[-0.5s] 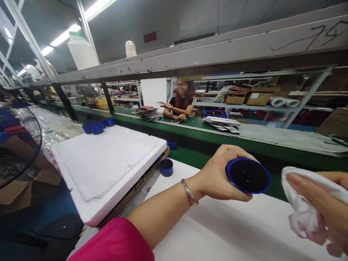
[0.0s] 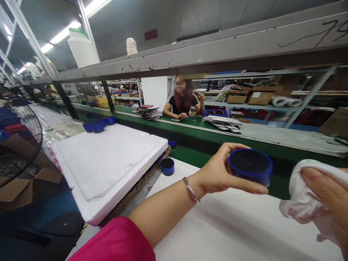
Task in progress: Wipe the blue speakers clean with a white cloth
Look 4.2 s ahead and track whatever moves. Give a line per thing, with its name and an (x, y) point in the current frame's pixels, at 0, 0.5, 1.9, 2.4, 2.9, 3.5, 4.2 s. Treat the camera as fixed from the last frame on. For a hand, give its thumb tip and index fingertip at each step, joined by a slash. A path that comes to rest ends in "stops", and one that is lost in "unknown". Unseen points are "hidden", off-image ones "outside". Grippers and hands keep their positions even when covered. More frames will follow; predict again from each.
round blue speaker with black top: (250, 167) (262, 178) (237, 161) (278, 185) (250, 177) (255, 174) (241, 167)
white cloth: hidden (295, 186) (276, 178) (280, 180) (285, 183) (315, 197) (269, 190)
left hand: (274, 202)/(251, 154) (291, 206)/(261, 169) (239, 140)/(233, 154) (285, 162)/(270, 169) (262, 159)/(252, 176) (247, 147)/(248, 158) (254, 152)/(241, 161)

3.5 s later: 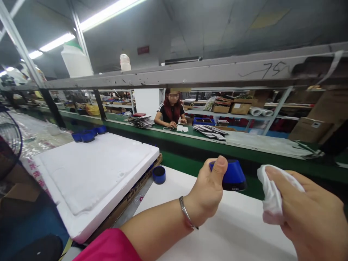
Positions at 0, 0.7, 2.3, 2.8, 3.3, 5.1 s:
round blue speaker with black top: (229, 175) (220, 170) (221, 167) (219, 164) (238, 177) (239, 178)
white cloth: (275, 192) (241, 189) hidden hidden hidden (275, 191)
left hand: (221, 153)/(226, 163) (228, 157)/(220, 165) (231, 154)/(223, 160) (212, 142)/(223, 156) (250, 179)/(240, 166) (239, 162)/(233, 163)
right hand: (257, 167)/(263, 176) (236, 178)/(243, 184) unknown

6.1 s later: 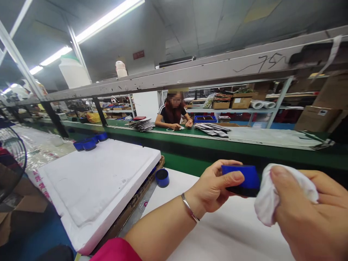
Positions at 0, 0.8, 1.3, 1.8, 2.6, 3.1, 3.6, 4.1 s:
round blue speaker with black top: (241, 180) (248, 186) (242, 173) (242, 178) (248, 186) (267, 206) (246, 185) (234, 176)
white cloth: (280, 191) (282, 190) (272, 186) (269, 188) (284, 194) (289, 176) (297, 190) (283, 188)
left hand: (250, 177)/(240, 165) (250, 172)/(253, 172) (231, 157)/(249, 165) (261, 182)/(245, 164) (251, 174)/(251, 171) (269, 187)/(268, 188) (230, 157)/(262, 177) (210, 156)/(245, 172)
right hand: (266, 171)/(272, 183) (271, 169)/(277, 182) (263, 164)/(267, 180) (274, 174)/(282, 186) (274, 171)/(281, 184) (280, 168)/(298, 178) (284, 165)/(290, 176) (269, 166)/(278, 179)

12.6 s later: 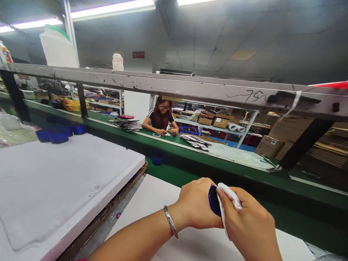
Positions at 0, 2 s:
round blue speaker with black top: (217, 200) (209, 180)
white cloth: (227, 202) (234, 202)
left hand: (228, 224)/(215, 196) (213, 201)/(212, 179)
right hand: (221, 192)/(220, 198) (225, 183)/(226, 197)

